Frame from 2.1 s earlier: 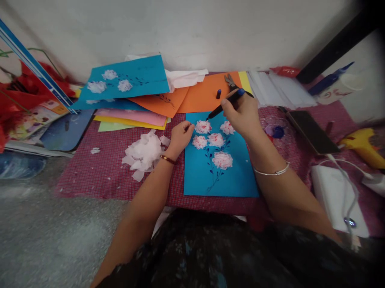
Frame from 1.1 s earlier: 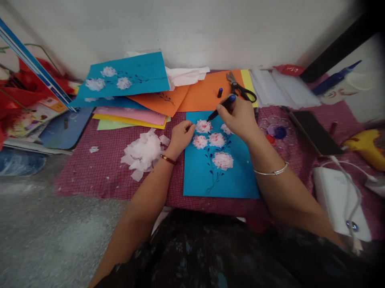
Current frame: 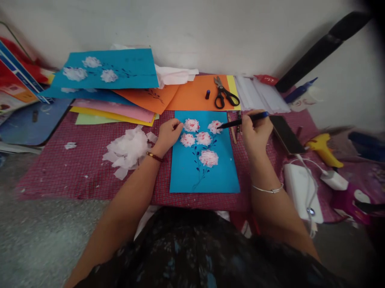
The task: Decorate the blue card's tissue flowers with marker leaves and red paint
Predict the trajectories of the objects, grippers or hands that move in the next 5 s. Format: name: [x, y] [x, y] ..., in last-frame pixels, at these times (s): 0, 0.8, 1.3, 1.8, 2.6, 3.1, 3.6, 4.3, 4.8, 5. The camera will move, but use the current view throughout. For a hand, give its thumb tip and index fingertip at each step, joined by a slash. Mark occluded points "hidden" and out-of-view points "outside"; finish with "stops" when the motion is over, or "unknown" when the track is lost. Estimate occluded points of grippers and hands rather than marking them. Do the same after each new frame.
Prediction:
black marker with blue end: [244, 121] [242, 123] [244, 123] [248, 118] [241, 120] [244, 118] [244, 119] [238, 120] [234, 121] [234, 121]
right hand: [244, 118]/[244, 118] [239, 117]/[238, 120] [243, 117]/[244, 120] [249, 113]/[248, 116] [236, 120]/[237, 119] [241, 119]/[241, 117] [240, 119]/[241, 117] unknown

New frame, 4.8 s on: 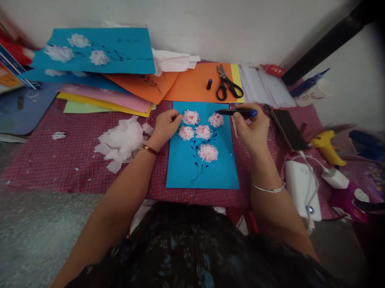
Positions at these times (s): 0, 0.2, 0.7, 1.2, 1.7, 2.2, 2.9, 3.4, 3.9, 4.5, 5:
black marker with blue end: [237, 113] [236, 113] [244, 119] [240, 117] [217, 128] [232, 120] [218, 129] [217, 130] [218, 129] [217, 128] [221, 122]
left hand: [179, 117]/[178, 123] [180, 117]/[177, 124] [179, 112]/[179, 122] [177, 107]/[180, 121] [180, 108]/[180, 121] [161, 149]/[164, 156] [174, 180]/[172, 185] [178, 128]/[175, 133] [173, 131]/[178, 131] [174, 131]/[178, 131] [165, 117]/[171, 122]
right hand: [235, 115]/[234, 109] [233, 115]/[232, 110] [251, 108]/[246, 116] [242, 110]/[241, 114] [216, 124]/[217, 123] [241, 111]/[237, 113] [217, 127]/[216, 127] [214, 128]/[214, 127] [217, 126]/[216, 126] [214, 126]/[215, 125] [221, 123]/[222, 117]

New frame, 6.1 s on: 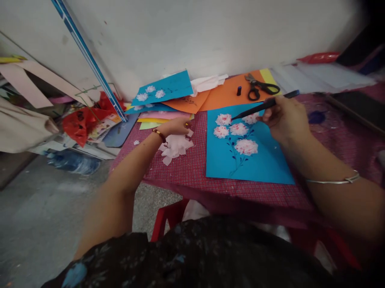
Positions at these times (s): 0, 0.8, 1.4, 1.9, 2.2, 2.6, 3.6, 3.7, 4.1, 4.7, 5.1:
black marker with blue end: [265, 106] hidden hidden [289, 96] [285, 103] [298, 101] [286, 105] [289, 103] [311, 94] [293, 92] [265, 105]
small dark blue marker cap: [239, 91] [239, 91] [239, 91] [239, 91] [239, 91] [239, 91] [239, 91] [239, 91] [239, 91] [245, 80] [211, 108]
left hand: [188, 131]/[190, 130] [138, 136]/[139, 132] [136, 138]/[133, 137] [155, 138]/[160, 149] [177, 141]/[166, 153] [141, 135]/[141, 136] unknown

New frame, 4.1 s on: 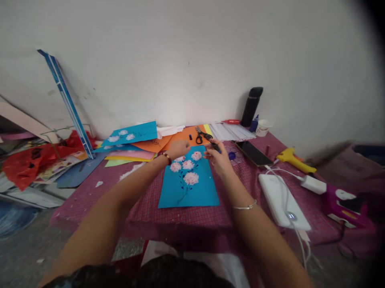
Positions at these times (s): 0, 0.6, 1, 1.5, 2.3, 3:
black marker with blue end: [214, 146] [210, 143] [196, 150] [193, 159] [189, 166] [188, 167]
small dark blue marker cap: [191, 137] [192, 132] [165, 150] [170, 158] [168, 162] [171, 163]
left hand: [191, 148]/[188, 150] [198, 133]/[196, 133] [166, 149]/[166, 151] [168, 157]/[171, 157] [166, 159]/[168, 160] [174, 161]/[176, 162]
right hand: [208, 149]/[211, 141] [209, 150]/[210, 140] [197, 154]/[197, 158] [192, 165]/[193, 163] [188, 169]/[188, 168] [189, 171]/[187, 170]

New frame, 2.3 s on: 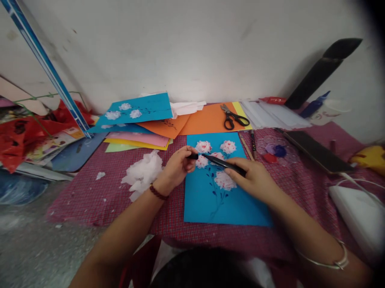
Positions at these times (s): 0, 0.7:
left hand: [194, 153]/[195, 153] [206, 158]/[206, 158]

